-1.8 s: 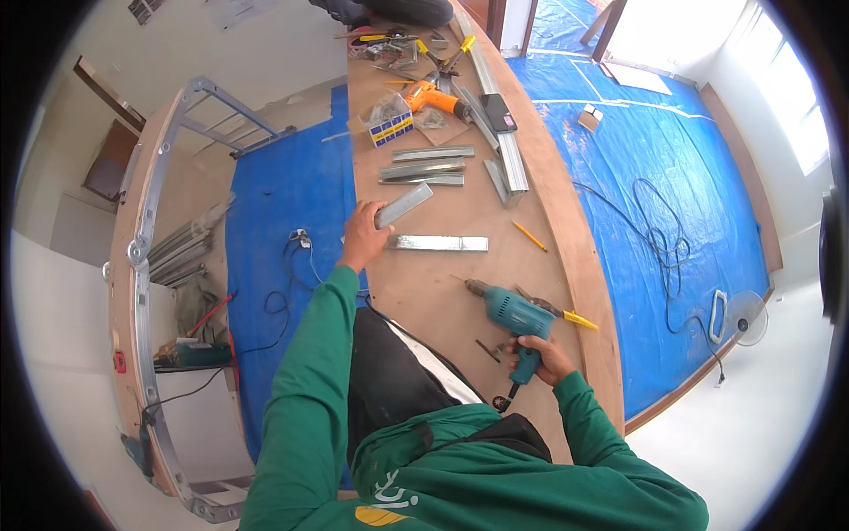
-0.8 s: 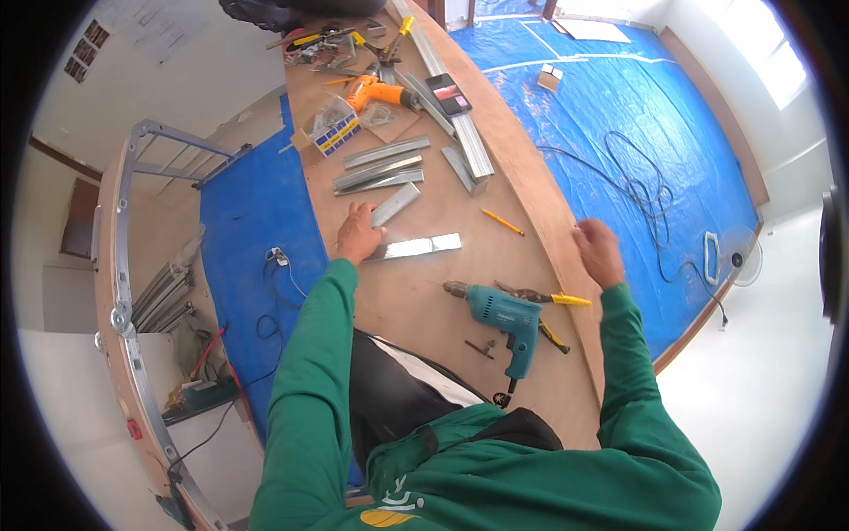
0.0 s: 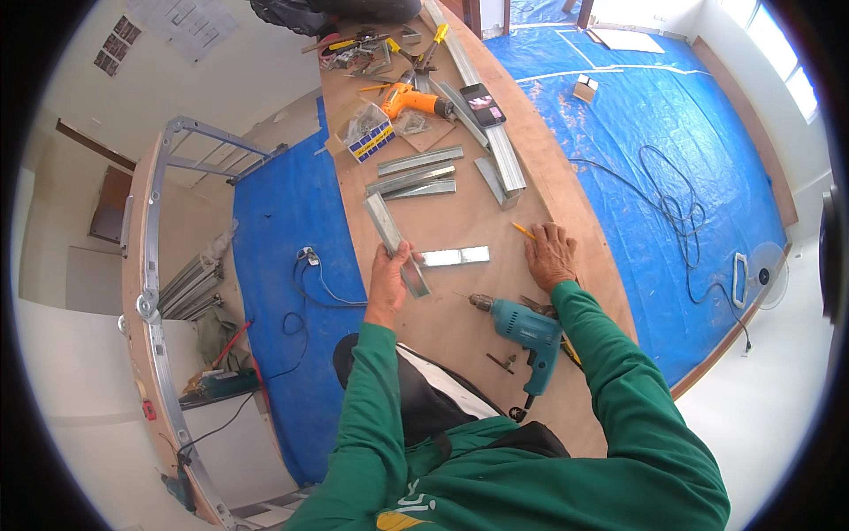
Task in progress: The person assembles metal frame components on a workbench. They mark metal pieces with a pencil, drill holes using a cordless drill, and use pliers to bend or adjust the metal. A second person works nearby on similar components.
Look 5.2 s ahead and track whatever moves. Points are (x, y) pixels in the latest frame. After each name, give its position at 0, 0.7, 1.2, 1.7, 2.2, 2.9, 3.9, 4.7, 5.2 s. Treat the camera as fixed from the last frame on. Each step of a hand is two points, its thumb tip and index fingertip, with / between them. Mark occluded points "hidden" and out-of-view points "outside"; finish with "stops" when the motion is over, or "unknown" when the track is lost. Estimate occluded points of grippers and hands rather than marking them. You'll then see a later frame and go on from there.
yellow pencil: (525, 232) (525, 232) (521, 233) hidden hidden hidden (197, 114) (307, 138) (268, 137)
steel try square: hidden hidden hidden (368, 76) (368, 76) (383, 81) (251, 126) (377, 125) (276, 144)
short galvanized metal channel: (397, 244) (378, 250) (364, 275) (254, 283) (250, 362) (252, 306) (257, 157) (297, 143) (301, 142)
left hand: (404, 241)/(403, 241) (368, 237)/(383, 234) (345, 269)/(366, 259) (242, 283)/(259, 272) (234, 357)/(252, 349) (244, 305)/(261, 306) (246, 176)/(267, 175) (281, 174)/(291, 170) (284, 168)/(301, 166)
right hand: (528, 244)/(535, 229) (529, 243)/(534, 226) (535, 241)/(539, 227) (566, 261)/(574, 249) (439, 152)/(449, 150) (385, 85)/(384, 78) (260, 137)/(253, 122) (376, 151)/(371, 155) (301, 161)/(303, 178)

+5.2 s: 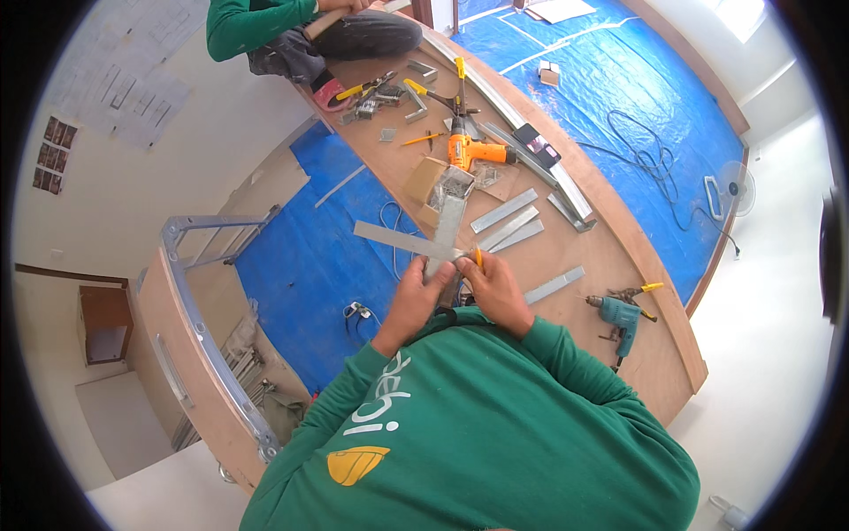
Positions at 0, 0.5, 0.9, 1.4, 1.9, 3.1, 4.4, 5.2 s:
yellow pencil: (479, 259) (493, 264) (486, 260) (477, 241) (459, 245) (495, 258) (567, 363) (571, 312)
steel try square: (418, 246) (429, 247) (419, 244) (419, 244) (422, 240) (424, 245) (571, 323) (568, 291)
short galvanized metal channel: (446, 236) (439, 252) (439, 246) (443, 243) (448, 239) (471, 234) (403, 131) (414, 141)
left hand: (453, 271)/(446, 258) (466, 289)/(433, 261) (467, 292)/(443, 254) (460, 295)/(445, 258) (461, 296)/(447, 258) (465, 298)/(447, 264) (408, 148)/(405, 131) (425, 280)/(426, 269)
right hand: (462, 258)/(461, 270) (473, 263)/(471, 274) (466, 263)/(466, 276) (489, 251)/(484, 239) (474, 253)/(468, 242) (485, 266)/(494, 267) (563, 356)/(556, 362) (561, 308)/(560, 308)

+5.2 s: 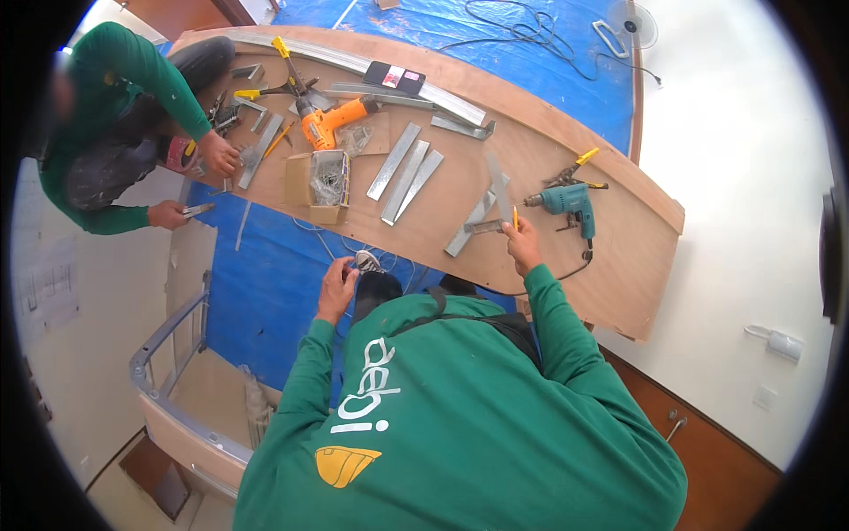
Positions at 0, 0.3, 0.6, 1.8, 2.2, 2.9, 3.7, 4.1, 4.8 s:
yellow pencil: (515, 220) (483, 204) (454, 195) (556, 232) (581, 261) (548, 252) (546, 250) (536, 251) (545, 233)
steel try square: (501, 202) (481, 187) (456, 179) (551, 208) (586, 238) (539, 240) (534, 235) (531, 235) (535, 259)
short galvanized metal channel: (475, 218) (475, 218) (475, 218) (483, 209) (475, 207) (457, 219) (469, 192) (493, 158) (487, 163)
short galvanized metal channel: (405, 182) (405, 182) (405, 182) (405, 182) (405, 182) (405, 182) (405, 182) (405, 182) (399, 158)
left hand: (356, 271)/(352, 258) (393, 244)/(386, 230) (430, 260)/(422, 241) (494, 238)/(477, 209) (457, 234)/(451, 214) (436, 242)/(429, 234) (454, 214)/(446, 198) (471, 175)/(468, 161) (390, 185)/(375, 173)
right hand: (503, 221)/(502, 221) (470, 211)/(469, 208) (441, 206)/(441, 207) (542, 230)/(540, 235) (564, 260)/(561, 267) (533, 258)/(535, 260) (534, 255)/(544, 253) (535, 254)/(538, 252) (570, 221)/(575, 219)

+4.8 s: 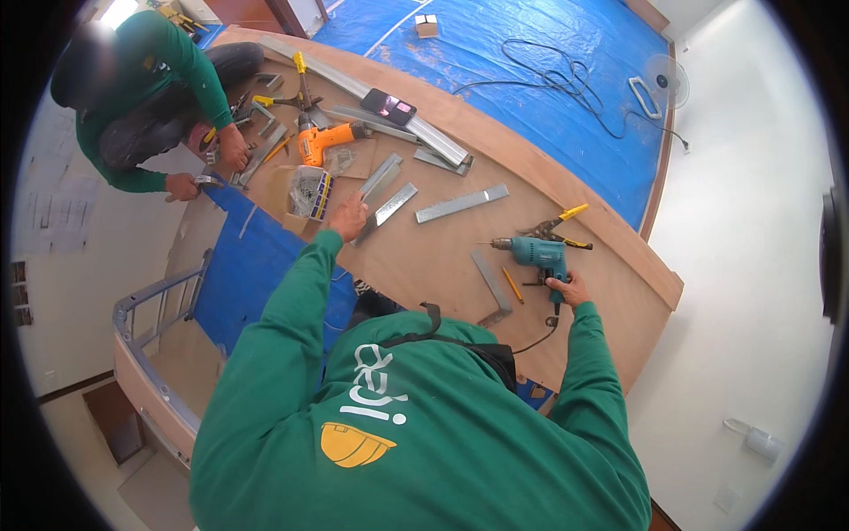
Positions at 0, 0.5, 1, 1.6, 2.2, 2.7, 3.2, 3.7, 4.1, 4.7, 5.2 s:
teal electric drill: (540, 255) (537, 253) (491, 289) (476, 291) (446, 281) (439, 277) (439, 274) (440, 268) stops
short galvanized metal channel: (375, 185) (398, 272) (393, 262) stops
left hand: (372, 209)/(363, 195) (397, 285)/(395, 261) (402, 271)/(402, 250) (408, 270)/(407, 251) stops
right hand: (549, 279)/(558, 277) (549, 269)/(541, 270) (497, 316)/(506, 305) (483, 316)/(495, 290) (462, 307)/(472, 279) (457, 303)/(464, 269) (460, 301)/(467, 264) (462, 289)/(464, 253) stops

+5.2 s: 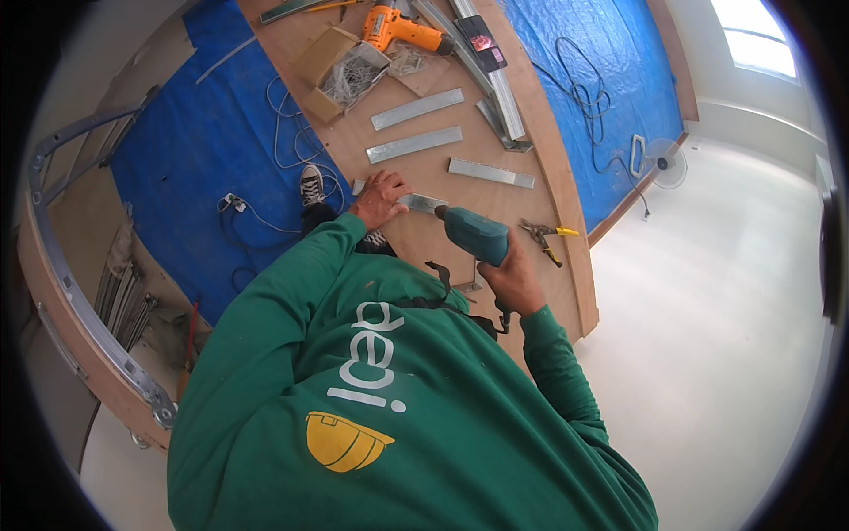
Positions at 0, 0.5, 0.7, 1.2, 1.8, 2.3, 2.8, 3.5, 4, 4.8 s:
teal electric drill: (476, 235) (475, 234) (475, 230) (476, 231) (469, 239) (467, 240) (465, 238) (458, 237) (453, 236) (532, 271)

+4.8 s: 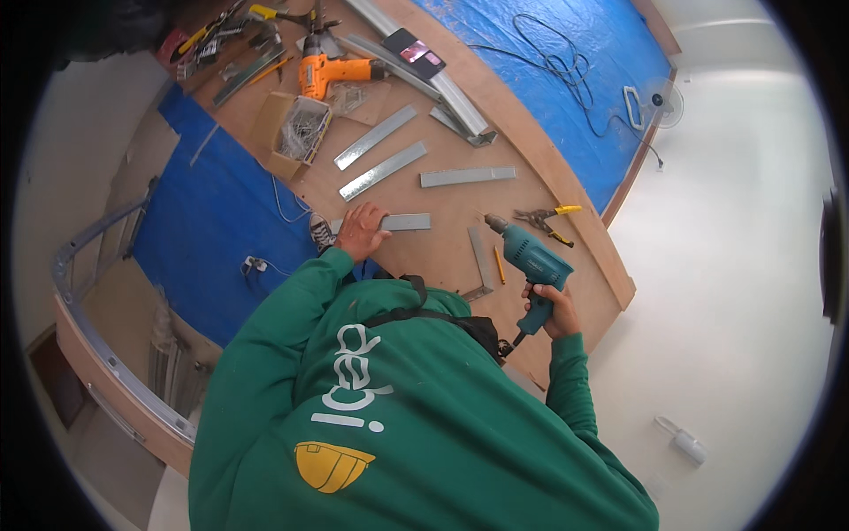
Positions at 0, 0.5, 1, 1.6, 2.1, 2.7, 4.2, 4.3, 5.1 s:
yellow pencil: (499, 264) (499, 264) (499, 264) (499, 264) (491, 255) hidden hidden (485, 302) (429, 272)
steel try square: (482, 263) (482, 263) (482, 263) (482, 263) (482, 263) (482, 263) (481, 259) (477, 255) (420, 230)
short galvanized metal channel: (382, 223) (385, 239) (382, 256) (348, 246) (389, 233) (403, 230) stops
left hand: (389, 236)/(386, 215) (377, 224)/(376, 235) (373, 241)/(373, 243) (340, 233)/(343, 241) (386, 242)/(393, 221) (439, 308)/(453, 300) (450, 291)/(455, 279) (443, 291)/(448, 279) (383, 258)/(397, 220)
right hand: (536, 287)/(532, 275) (514, 278)/(506, 271) (513, 279)/(507, 272) (503, 290)/(511, 289) (485, 272)/(489, 266) (486, 284)/(491, 279) (474, 288)/(469, 292) (467, 286)/(463, 288) (417, 264)/(413, 265)

